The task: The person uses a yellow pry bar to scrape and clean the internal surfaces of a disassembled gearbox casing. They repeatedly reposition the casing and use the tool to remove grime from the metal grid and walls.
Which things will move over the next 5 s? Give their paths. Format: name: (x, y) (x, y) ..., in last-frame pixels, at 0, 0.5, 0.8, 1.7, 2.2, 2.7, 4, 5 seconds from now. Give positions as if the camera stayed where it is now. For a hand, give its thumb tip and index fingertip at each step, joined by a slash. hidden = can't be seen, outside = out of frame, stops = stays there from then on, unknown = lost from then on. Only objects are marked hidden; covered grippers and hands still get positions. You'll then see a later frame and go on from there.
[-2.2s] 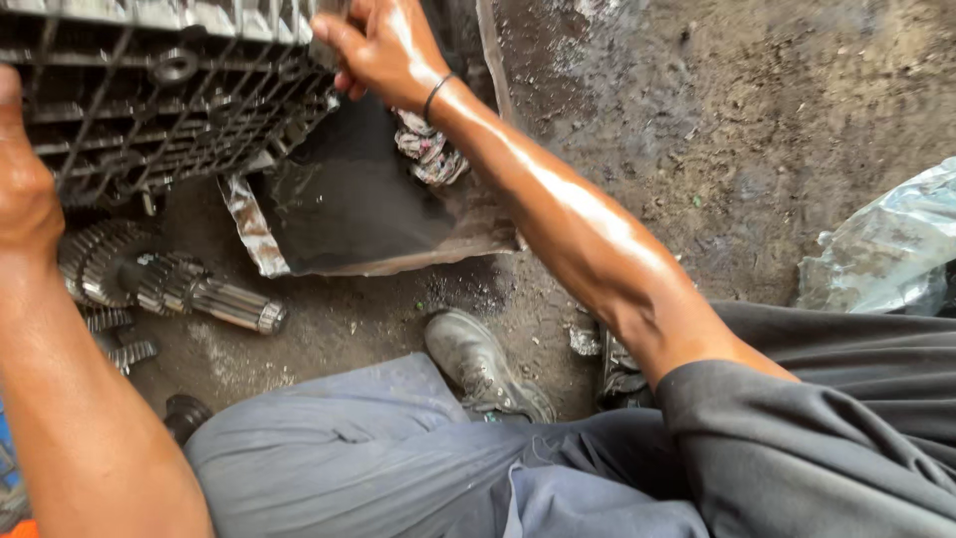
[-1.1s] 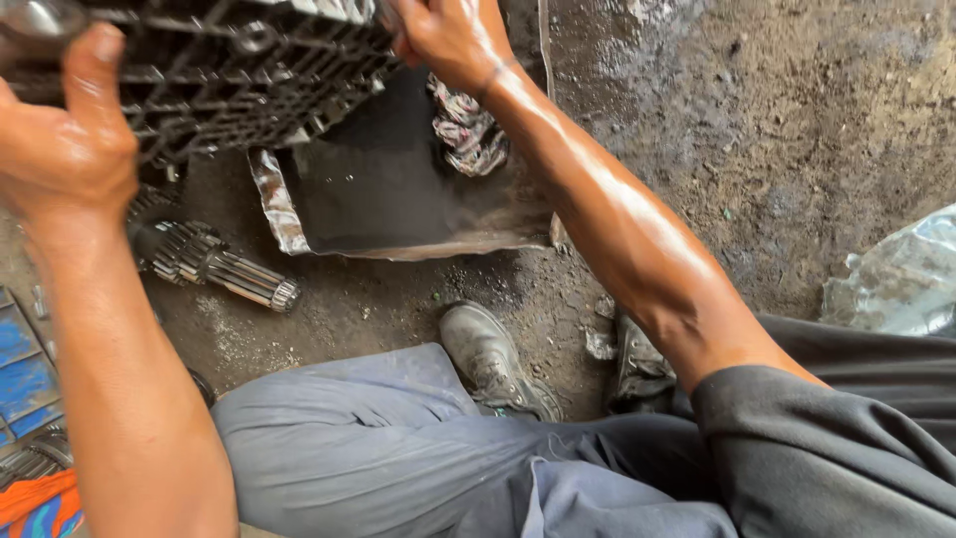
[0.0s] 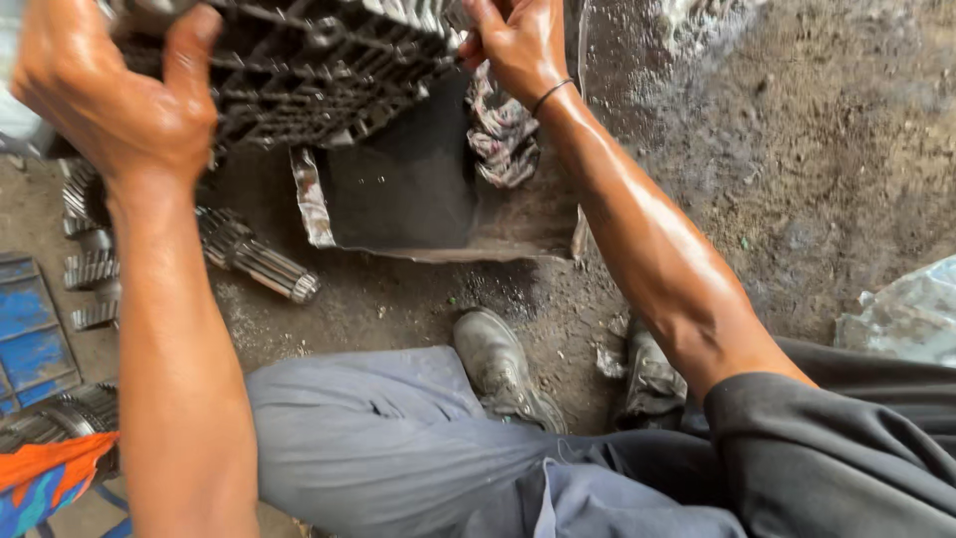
ribbed metal gearbox casing: (291, 63) (307, 64) (313, 63) (305, 60) (289, 43) (277, 35) outside outside
left hand: (204, 53)/(121, 18) (225, 60)/(150, 18) (225, 61)/(151, 21) (225, 59)/(146, 22) (184, 73)/(107, 28) (165, 68)/(124, 32) (157, 53)/(121, 33) (185, 61)/(122, 24)
right hand: (461, 4)/(466, 27) outside/(465, 35) outside/(462, 29) outside/(459, 19) (457, 3)/(466, 42) outside/(462, 38) outside outside

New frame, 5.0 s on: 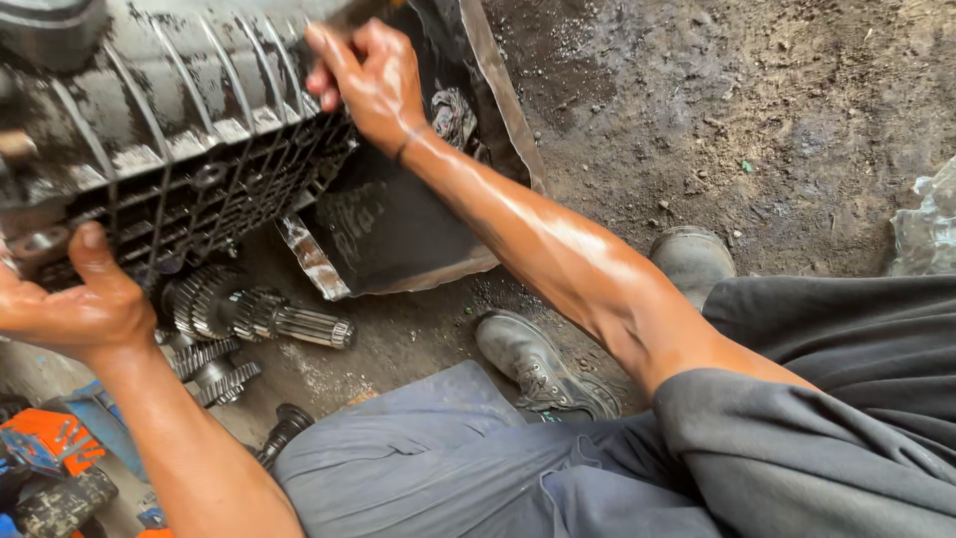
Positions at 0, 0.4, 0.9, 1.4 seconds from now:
yellow-handled pry bar: (358, 12) (397, 14) (443, 17) hidden
left hand: (95, 246)/(52, 234) (106, 238)/(54, 231) (126, 247)/(75, 260) (122, 248)/(74, 265)
right hand: (304, 16)/(303, 52) (309, 20)/(316, 70) (308, 14)/(318, 63) (294, 4)/(310, 68)

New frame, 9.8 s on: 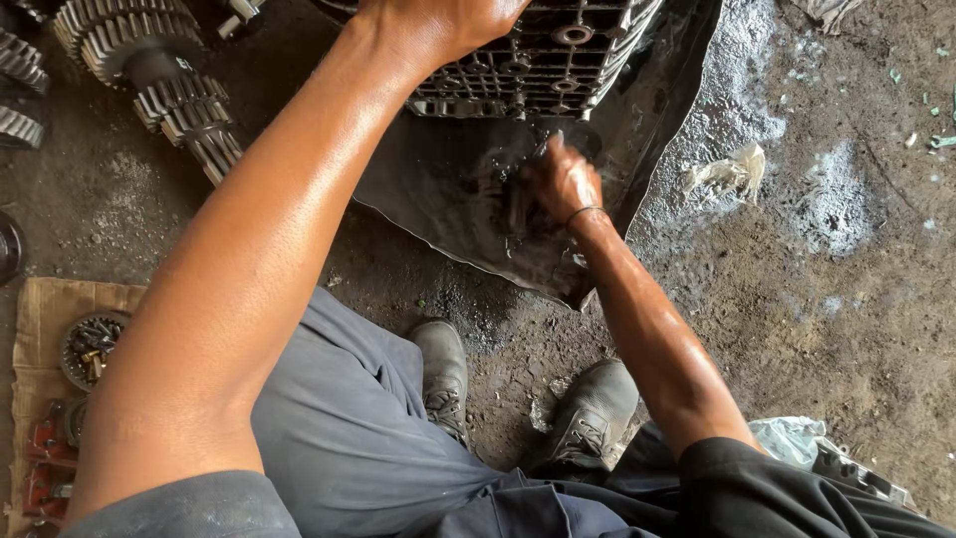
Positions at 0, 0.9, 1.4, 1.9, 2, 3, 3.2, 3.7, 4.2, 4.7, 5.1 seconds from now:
ribbed metal gearbox casing: hidden (599, 18) (612, 12) outside outside outside outside outside outside outside outside
dirty patterned rag: (526, 187) (759, 38) (802, 43) (824, 140) (852, 126) (841, 112) (836, 111) (824, 111) (821, 96) (778, 134) (762, 132)
right hand: (527, 179)/(543, 154) (652, 44)/(679, 24) (645, 59)/(662, 33) (627, 111)/(643, 90) (635, 97)/(657, 77) (620, 81)/(628, 58) (617, 89)/(614, 81) (604, 95)/(626, 55) (625, 95)/(639, 62) (626, 118)/(627, 98) (594, 138)/(597, 119)

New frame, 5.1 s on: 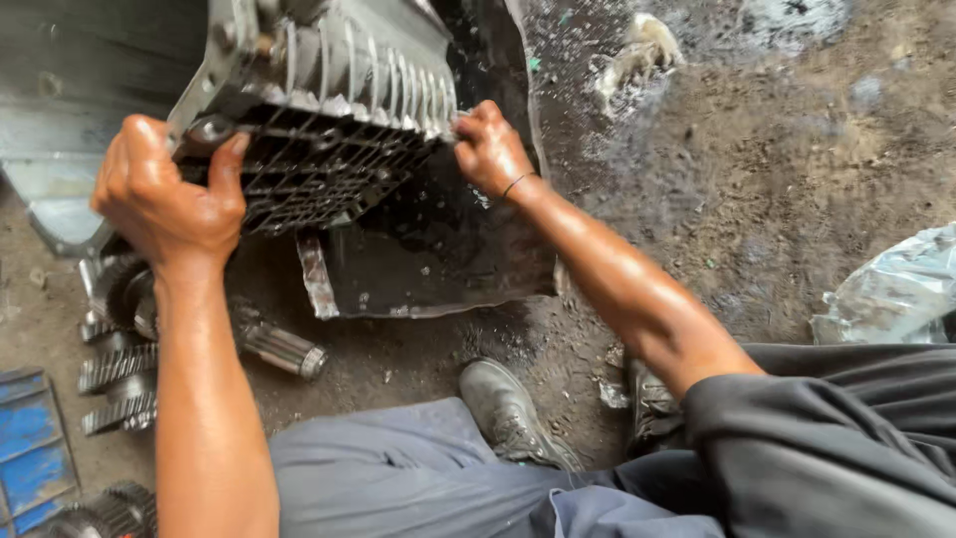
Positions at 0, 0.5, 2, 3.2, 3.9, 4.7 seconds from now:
ribbed metal gearbox casing: (291, 105) (276, 99) (300, 62) (277, 134) (242, 163) (258, 151)
yellow-handled pry bar: hidden hidden hidden hidden (402, 273) (431, 46)
dirty patterned rag: (459, 126) (464, 173) (529, 91) (470, 160) (463, 209) (463, 209)
left hand: (240, 155)/(181, 166) (251, 148)/(185, 158) (242, 138)/(176, 157) (256, 145)/(191, 148) (257, 164)/(193, 177) (262, 160)/(197, 181)
right hand: (468, 151)/(458, 136) (459, 224)/(440, 198) (477, 157)/(468, 122) (483, 198)/(470, 156) (434, 275)/(429, 267) (435, 36)/(442, 20)

